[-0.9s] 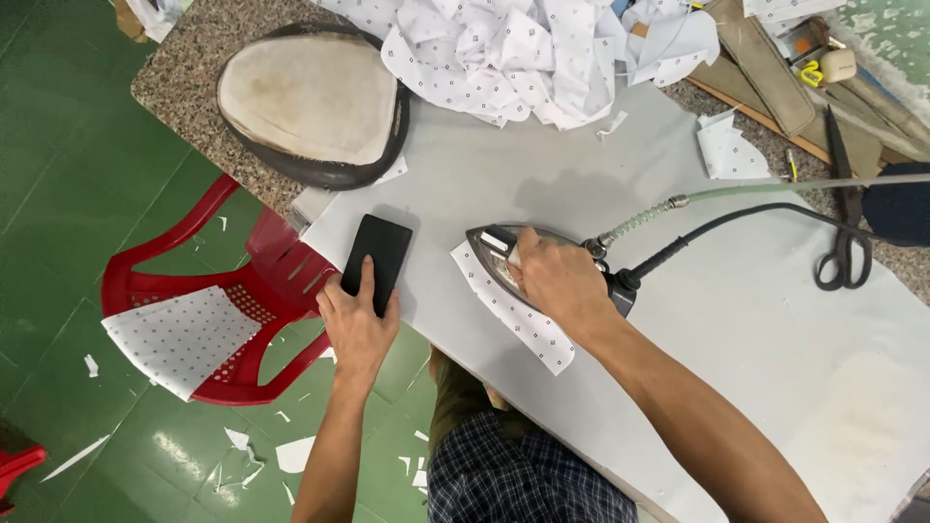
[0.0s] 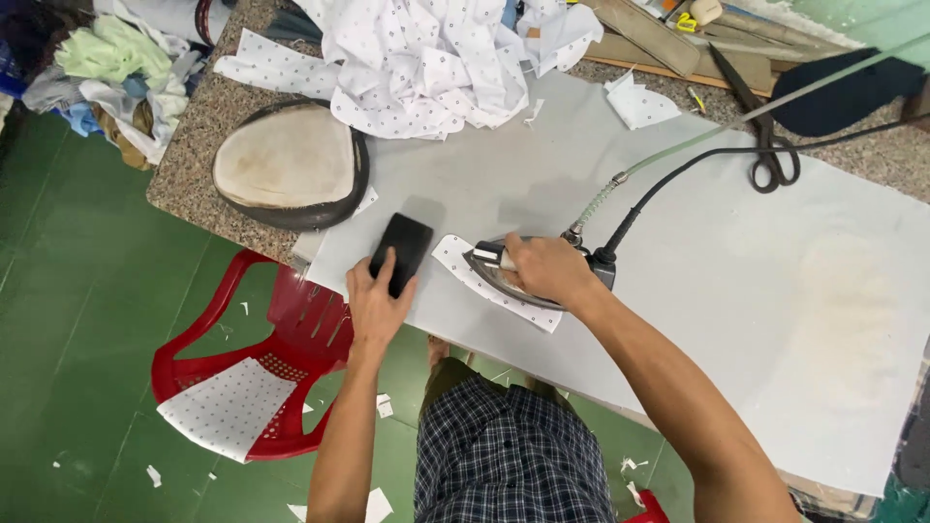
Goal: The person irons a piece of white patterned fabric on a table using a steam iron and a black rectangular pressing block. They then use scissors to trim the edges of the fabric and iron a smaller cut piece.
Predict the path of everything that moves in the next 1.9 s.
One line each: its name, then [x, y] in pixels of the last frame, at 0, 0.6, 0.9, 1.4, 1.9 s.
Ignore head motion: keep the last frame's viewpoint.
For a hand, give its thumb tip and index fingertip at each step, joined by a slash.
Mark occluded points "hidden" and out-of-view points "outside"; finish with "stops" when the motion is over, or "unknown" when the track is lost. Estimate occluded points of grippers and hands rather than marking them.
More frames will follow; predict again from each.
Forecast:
steam iron: [532, 272] [695, 320] [698, 317] [700, 312] [657, 277]
black rectangular pressing block: [400, 253] [526, 274] [527, 276] [489, 183] [479, 175]
white patterned fabric strip: [491, 291] [491, 291] [491, 291] [491, 291] [474, 261]
left hand: [412, 279]/[392, 252] [516, 296]/[550, 276] [516, 299]/[548, 277] [484, 208]/[502, 181] [456, 285]/[456, 244]
right hand: [510, 272]/[520, 256] [699, 298]/[735, 288] [710, 374]/[724, 330] [694, 292]/[728, 280] [660, 262]/[685, 256]

